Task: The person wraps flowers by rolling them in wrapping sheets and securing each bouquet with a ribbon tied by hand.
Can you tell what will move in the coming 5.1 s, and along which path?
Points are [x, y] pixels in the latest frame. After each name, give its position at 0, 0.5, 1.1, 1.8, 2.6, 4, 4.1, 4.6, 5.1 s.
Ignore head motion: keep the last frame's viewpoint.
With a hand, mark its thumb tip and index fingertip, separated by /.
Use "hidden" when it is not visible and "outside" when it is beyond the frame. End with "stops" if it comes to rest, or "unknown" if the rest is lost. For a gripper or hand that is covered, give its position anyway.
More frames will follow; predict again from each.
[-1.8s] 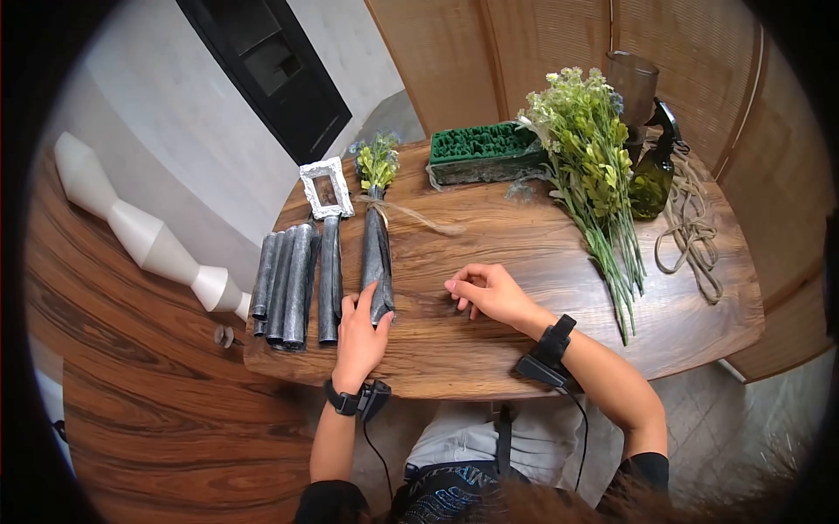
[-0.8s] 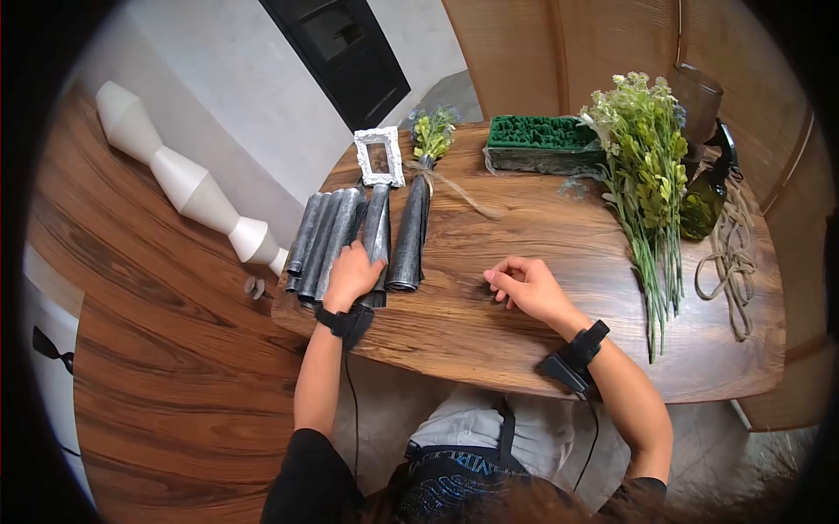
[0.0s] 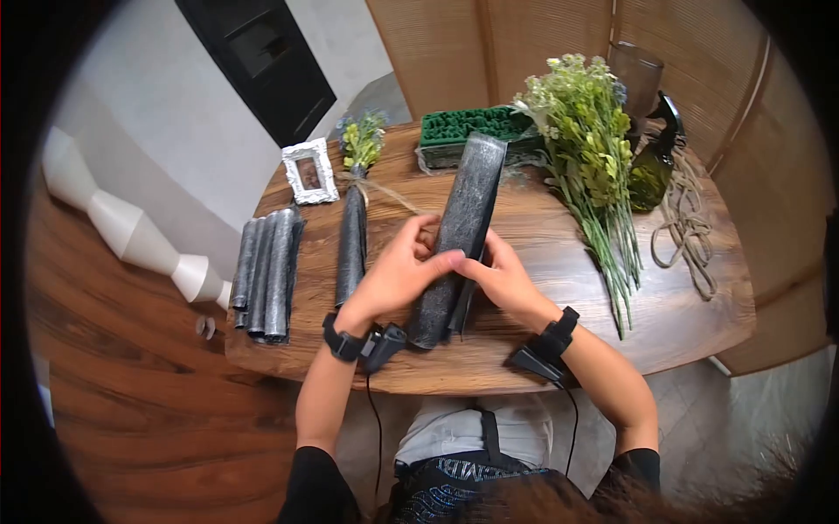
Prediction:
silver-black wrapping sheet: [460, 238] [450, 259] [459, 257] [468, 239] [481, 259] stops
left hand: [456, 259]/[442, 222] [448, 240]/[447, 229] [443, 250]/[436, 235] [412, 229]/[415, 227] [404, 238]/[403, 219] [404, 235]/[403, 220] [404, 235]/[404, 221] [406, 236]/[404, 220] [407, 233]/[412, 234]
right hand: [454, 257]/[453, 227] [459, 259]/[454, 250] [494, 229]/[490, 224] [532, 202]/[528, 199] [614, 230]/[633, 225] [638, 227]/[641, 219] [644, 225]/[649, 219] [637, 225]/[648, 232] [649, 213]/[644, 222]

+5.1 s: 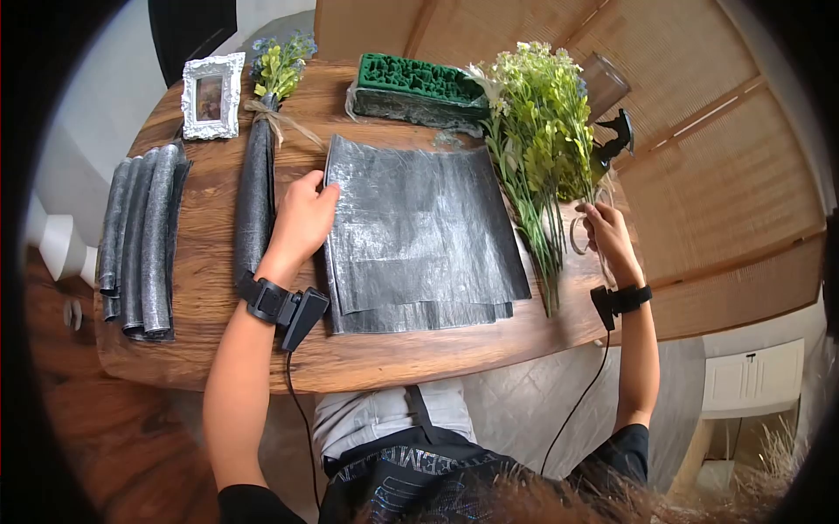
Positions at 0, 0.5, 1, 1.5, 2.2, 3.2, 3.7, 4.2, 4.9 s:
silver-black wrapping sheet: [422, 236] [436, 278] [430, 284] [460, 296] [469, 292] [468, 291] [464, 297] [480, 293] [466, 298]
bunch of white and blue flowers with green leaves: [558, 135] [625, 81] [420, 178] [391, 190] [384, 184] [376, 185] stops
left hand: [333, 189]/[335, 189] [355, 225]/[345, 232] [351, 203]/[346, 207] [367, 241]/[366, 240] [379, 240]/[383, 242] [394, 234]/[379, 235] stops
right hand: [587, 208]/[578, 214] [617, 214]/[598, 226] [462, 280]/[452, 297] [398, 306]/[405, 323] [399, 313]/[417, 314] [394, 329]/[422, 316] [535, 250]/[549, 253] [548, 248]/[562, 250] [522, 253]/[546, 252]

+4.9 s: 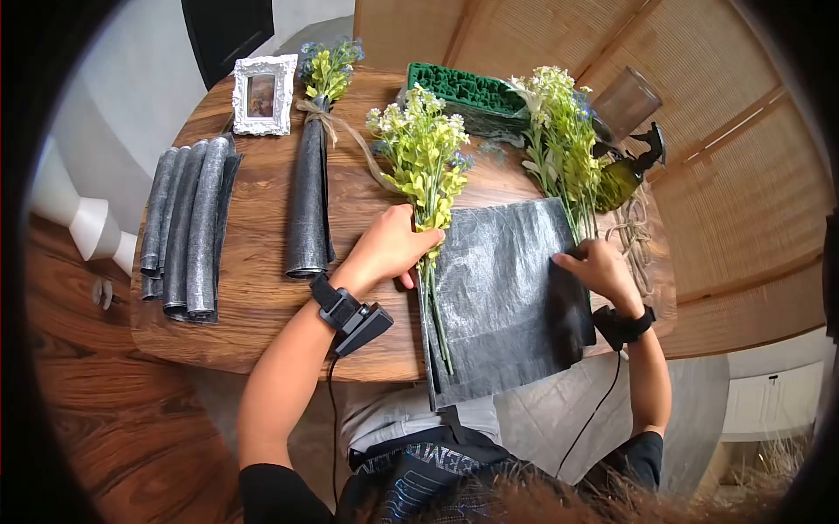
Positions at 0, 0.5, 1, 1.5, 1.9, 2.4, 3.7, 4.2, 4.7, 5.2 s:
silver-black wrapping sheet: [506, 299] [511, 295] [429, 307] [383, 303] [382, 296] [388, 298] [406, 304] [421, 295] [448, 256] [453, 265]
bunch of white and blue flowers with green leaves: [427, 182] [426, 182] [435, 145] [427, 147] [427, 139] [450, 132] [471, 140] [493, 130] [535, 117] [553, 119]
left hand: [441, 235]/[426, 239] [441, 235]/[425, 240] [425, 237]/[438, 233] [347, 214]/[365, 208] [322, 187]/[342, 183] [378, 154]/[397, 154] [360, 130]/[383, 133] [333, 149]/[357, 151] unknown
right hand: [560, 259]/[582, 260] [572, 257]/[573, 259] [534, 327]/[487, 294] [445, 226]/[446, 243] [455, 203]/[445, 224] [462, 211]/[441, 237] [464, 214]/[444, 214] [478, 207]/[461, 204] [514, 193]/[501, 187] [524, 196]/[512, 187]

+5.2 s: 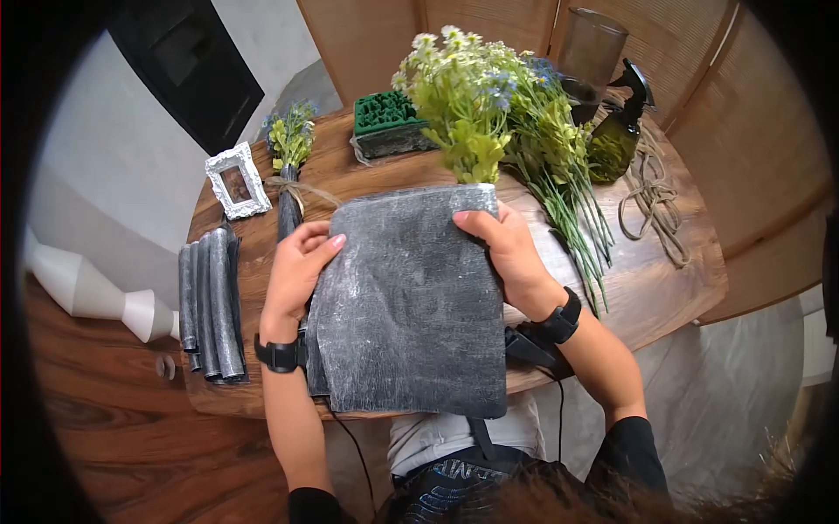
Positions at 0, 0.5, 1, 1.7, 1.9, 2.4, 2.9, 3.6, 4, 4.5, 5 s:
silver-black wrapping sheet: [412, 304] [438, 305] [468, 341] [400, 269] [396, 282] [374, 263] [366, 233] [425, 295] [445, 319] [417, 345] [420, 350]
bunch of white and blue flowers with green leaves: [464, 115] [470, 117] [445, 131] [333, 105] [339, 123] [260, 143] [221, 166] [318, 150] [379, 159] [413, 164] [431, 173]
left hand: [341, 240]/[344, 234] [350, 246]/[349, 214] [472, 231]/[459, 226] [338, 192]/[358, 184] [331, 200]/[360, 194] [267, 205]/[290, 190] [249, 200]/[258, 192] [330, 211]/[350, 208] [395, 231]/[407, 223] [409, 248]/[426, 242] [427, 270]/[434, 264]
right hand: [458, 215]/[447, 209] [454, 219]/[444, 208] [443, 244]/[442, 224] [466, 194]/[467, 176] [448, 216]/[437, 204] [459, 256]/[440, 239] [456, 236]/[450, 226] [462, 202]/[437, 244] [430, 273]/[419, 257] [424, 245]/[394, 266] [406, 264]/[391, 275]

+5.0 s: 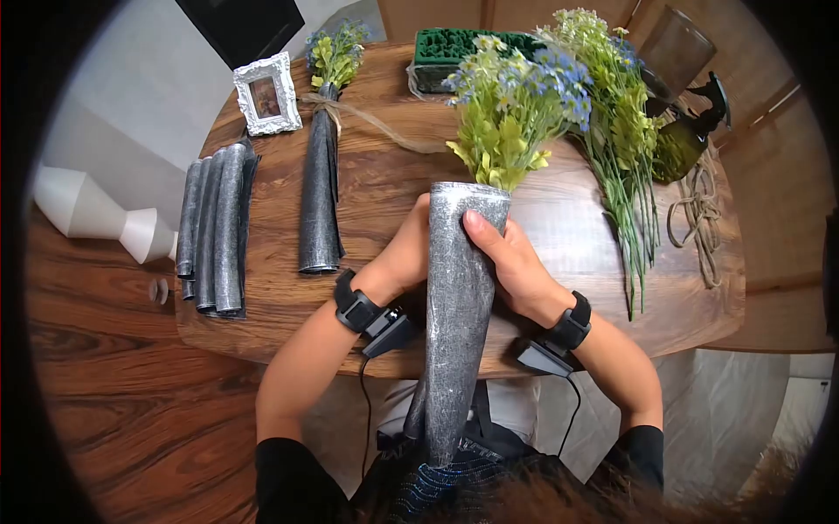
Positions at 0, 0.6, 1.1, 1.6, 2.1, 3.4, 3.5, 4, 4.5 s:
silver-black wrapping sheet: [458, 314] [480, 282] [477, 279] [471, 279] [476, 287] [476, 270] [479, 271] [481, 273] [492, 282]
bunch of white and blue flowers with green leaves: [511, 118] [560, 103] [544, 98] [533, 96] [509, 96] [535, 81] [535, 80] [526, 87] [521, 86]
left hand: [480, 225]/[489, 219] [481, 220]/[480, 208] [478, 206]/[487, 189] [449, 181]/[464, 161] [434, 183]/[443, 161] [440, 189]/[441, 185] [442, 192]/[443, 190] [460, 206]/[455, 197] [488, 209]/[490, 186]
right hand: [466, 213]/[441, 221] [501, 190]/[484, 194] [492, 200]/[480, 191] [490, 202]/[475, 191] [480, 216]/[469, 196] [514, 194]/[499, 177] [516, 191]/[500, 177] [511, 191]/[498, 181] [501, 196]/[497, 184]

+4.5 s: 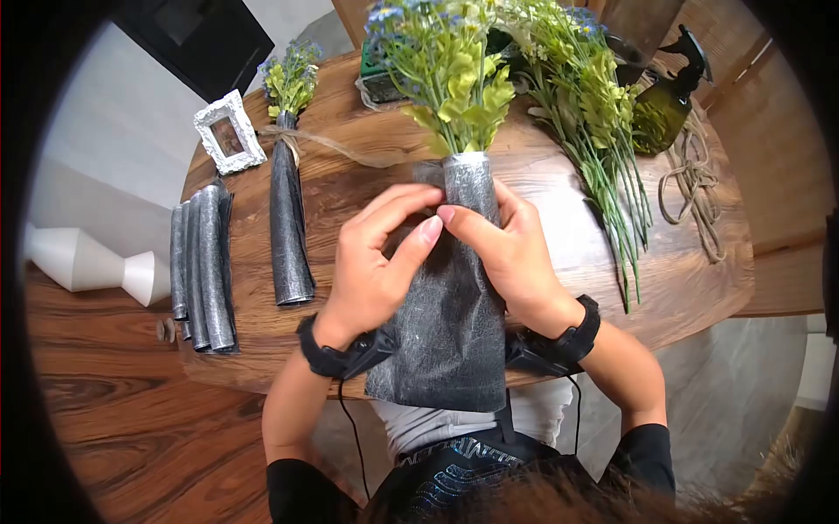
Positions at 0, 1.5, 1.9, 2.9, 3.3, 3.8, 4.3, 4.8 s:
silver-black wrapping sheet: [448, 301] [339, 266] [350, 262] [351, 236] [383, 294] [431, 315] [439, 312] [447, 305]
bunch of white and blue flowers with green leaves: [448, 81] [240, 83] [212, 107] [206, 129] [339, 81] [397, 109] [426, 104] [419, 98]
left hand: [432, 225]/[435, 198] [238, 178]/[261, 164] [229, 173]/[245, 157] [238, 165]/[266, 151] [345, 183]/[385, 186] [435, 241]/[432, 223] [389, 193]/[452, 211] [414, 199]/[420, 212]
right hand: [445, 208]/[444, 194] [403, 319]/[379, 278] [419, 277]/[413, 263] [438, 270]/[428, 271] [448, 187]/[420, 228] [409, 238]/[395, 249] [410, 244]/[406, 236] [420, 249]/[418, 227]

